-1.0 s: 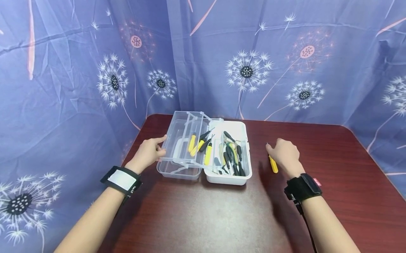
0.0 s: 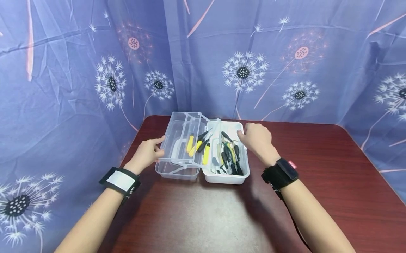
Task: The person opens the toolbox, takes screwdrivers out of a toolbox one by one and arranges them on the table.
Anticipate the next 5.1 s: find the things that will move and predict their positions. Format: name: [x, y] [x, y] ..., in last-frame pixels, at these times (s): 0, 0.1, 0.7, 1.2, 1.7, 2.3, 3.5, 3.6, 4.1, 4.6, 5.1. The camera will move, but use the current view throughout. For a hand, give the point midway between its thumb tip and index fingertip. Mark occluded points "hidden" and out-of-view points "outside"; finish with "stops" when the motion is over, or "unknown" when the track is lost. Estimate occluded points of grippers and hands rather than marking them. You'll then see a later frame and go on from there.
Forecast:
yellow-handled screwdriver: [207, 149] [207, 149] [207, 149] [207, 149] [206, 153] [209, 148] [212, 147] [212, 147] [211, 145] [212, 143] [219, 141]
right hand: [246, 135] [240, 135] [217, 142] [213, 149] [210, 152] [213, 151] [216, 150] [216, 149] [215, 148] [215, 145] [223, 144]

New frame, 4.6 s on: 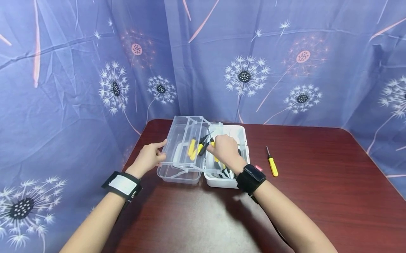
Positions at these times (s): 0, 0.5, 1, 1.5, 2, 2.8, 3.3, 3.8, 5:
yellow-handled screwdriver: [213, 146] [220, 144] [232, 143] [247, 145] [259, 147] [270, 152] [267, 159] [265, 160] [265, 165]
right hand: [217, 148] [224, 147] [234, 147] [249, 148] [262, 151] [272, 156] [269, 161] [267, 163] [264, 161]

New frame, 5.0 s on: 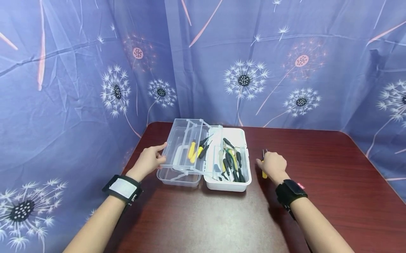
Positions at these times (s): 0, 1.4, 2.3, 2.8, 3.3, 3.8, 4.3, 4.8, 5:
right hand: [264, 163] [248, 146] [227, 143] [217, 144] [209, 146] [210, 149] stops

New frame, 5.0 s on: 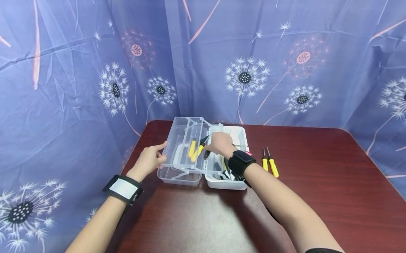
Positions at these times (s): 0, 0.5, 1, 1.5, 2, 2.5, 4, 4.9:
black-handled screwdriver: [209, 148] [211, 149] [213, 147] [213, 145] [220, 142] [233, 144] [273, 149] [284, 156]
right hand: [211, 149] [212, 150] [213, 148] [215, 146] [223, 144] [236, 143] [276, 150] [285, 159]

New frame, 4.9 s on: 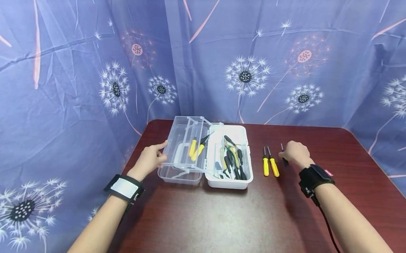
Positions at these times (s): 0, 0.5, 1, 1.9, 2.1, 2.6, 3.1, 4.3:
black-handled screwdriver: [284, 155] [280, 160] stops
right hand: [285, 159] [284, 163] [282, 165] [283, 151] [282, 151] [270, 147] [250, 139] [211, 146]

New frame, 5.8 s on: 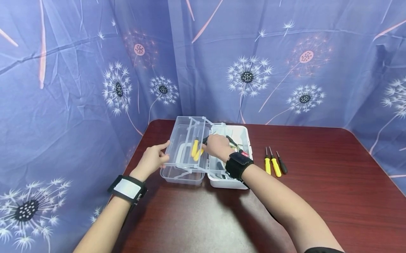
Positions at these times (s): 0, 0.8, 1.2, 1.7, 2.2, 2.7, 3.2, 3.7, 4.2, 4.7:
yellow-handled screwdriver: [204, 148] [205, 149] [207, 150] [208, 151] [209, 150] [210, 150] [211, 150] [213, 144] [215, 144] [225, 145]
right hand: [208, 148] [209, 149] [210, 149] [210, 150] [211, 150] [212, 150] [212, 149] [215, 142] [217, 143] [227, 144]

